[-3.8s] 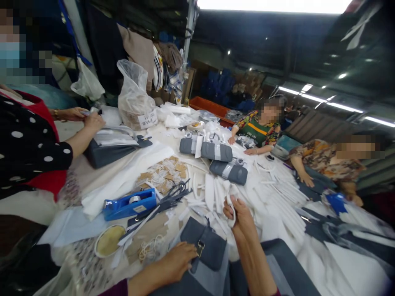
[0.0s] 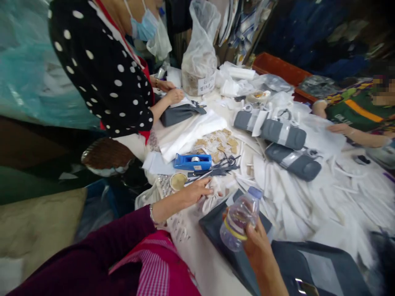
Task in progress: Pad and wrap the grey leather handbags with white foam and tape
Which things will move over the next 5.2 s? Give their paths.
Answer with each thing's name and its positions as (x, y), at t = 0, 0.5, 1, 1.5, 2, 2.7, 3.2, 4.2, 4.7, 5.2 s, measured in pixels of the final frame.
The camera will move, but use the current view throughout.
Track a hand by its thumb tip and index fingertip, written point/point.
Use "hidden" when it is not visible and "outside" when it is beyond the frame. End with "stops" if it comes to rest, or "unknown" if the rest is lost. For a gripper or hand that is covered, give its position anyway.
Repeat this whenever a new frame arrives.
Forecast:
clear plastic bottle with blue cap: (239, 220) (193, 264) (195, 263) (197, 264) (198, 268) (273, 239) (249, 216) outside outside outside
small white wiping cloth: (213, 195) (181, 215) (178, 216) (178, 219) (181, 221) hidden hidden hidden hidden (227, 216)
left hand: (219, 193)/(221, 186) (185, 214)/(189, 203) (175, 209)/(188, 202) (181, 203)/(191, 208) (185, 212)/(192, 210) (239, 214)/(247, 208) (236, 210)/(240, 212) (233, 217)/(236, 218) unknown
right hand: (248, 224)/(243, 202) (198, 258)/(199, 235) (201, 264)/(202, 238) (204, 266)/(203, 240) (203, 274)/(203, 240) (269, 240)/(271, 224) (249, 223)/(249, 211) outside/(274, 287) outside (234, 208)/(239, 208)

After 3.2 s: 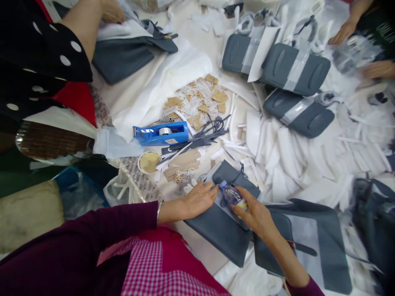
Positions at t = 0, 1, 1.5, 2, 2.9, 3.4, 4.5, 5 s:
clear plastic bottle with blue cap: (234, 197) outside (224, 269) (223, 264) stops
small white wiping cloth: hidden hidden hidden (207, 204) (223, 187) (216, 175) (215, 177) (223, 187)
right hand: (234, 205)/(235, 189) outside/(254, 275) (239, 289)/(239, 271) (215, 195)/(222, 191) (225, 184)/(220, 185) (222, 177)/(217, 178) (220, 179)/(215, 180) (224, 183)/(218, 184)

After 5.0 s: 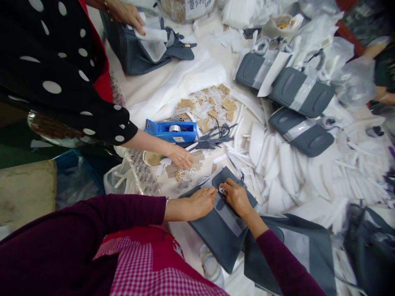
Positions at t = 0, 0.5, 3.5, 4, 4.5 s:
small white wiping cloth: (222, 189) (215, 173) (219, 185) (218, 176) (220, 196)
left hand: (212, 201)/(218, 201) (212, 201)/(214, 201) (210, 203)/(214, 209) (211, 201)/(213, 204) (213, 200)/(213, 200)
right hand: (224, 185)/(217, 186) (220, 177)/(216, 177) (221, 182)/(219, 183) (222, 181)/(219, 181) (224, 188)/(220, 189)

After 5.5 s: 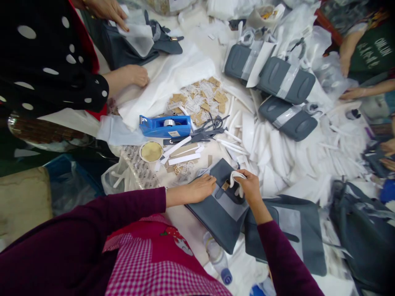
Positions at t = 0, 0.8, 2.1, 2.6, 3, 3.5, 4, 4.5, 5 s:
small white wiping cloth: (237, 181) (217, 186) (214, 174) (213, 174) (213, 171) (225, 178) (215, 183) (220, 185) (224, 201)
right hand: (235, 177)/(232, 175) (219, 182)/(216, 181) (214, 171)/(214, 174) (215, 170)/(214, 172) (215, 171)/(214, 172) (226, 174)/(223, 175) (219, 179)/(218, 181) (223, 182)/(221, 183) (224, 197)/(221, 195)

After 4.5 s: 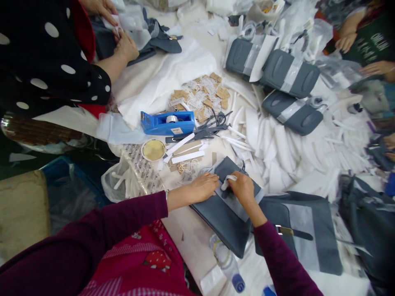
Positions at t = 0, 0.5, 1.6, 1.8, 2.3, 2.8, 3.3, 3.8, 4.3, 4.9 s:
small white wiping cloth: (228, 182) (233, 198) (233, 198) (233, 198) (232, 198) (233, 198) (233, 198) (235, 188) (222, 179) (223, 173)
left hand: (215, 195)/(218, 188) (223, 177)/(223, 175) (221, 175)/(223, 175) (222, 176)/(223, 175) (223, 176)/(223, 175) (224, 177)/(223, 175) (223, 177)/(222, 175) (219, 173)/(224, 175) (217, 173)/(222, 174) (214, 175)/(220, 170)
right hand: (231, 179)/(229, 179) (232, 194)/(230, 192) (233, 194)/(230, 192) (233, 194)/(230, 192) (233, 194)/(230, 192) (232, 194)/(230, 192) (232, 194)/(229, 191) (233, 183)/(231, 183) (227, 177)/(222, 177) (227, 171)/(223, 172)

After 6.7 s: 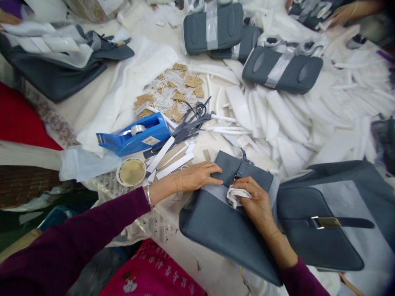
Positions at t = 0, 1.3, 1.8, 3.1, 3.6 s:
left hand: (209, 179)/(223, 185) (209, 179)/(225, 185) (211, 179)/(224, 184) (224, 178)/(225, 181) (223, 176)/(223, 180)

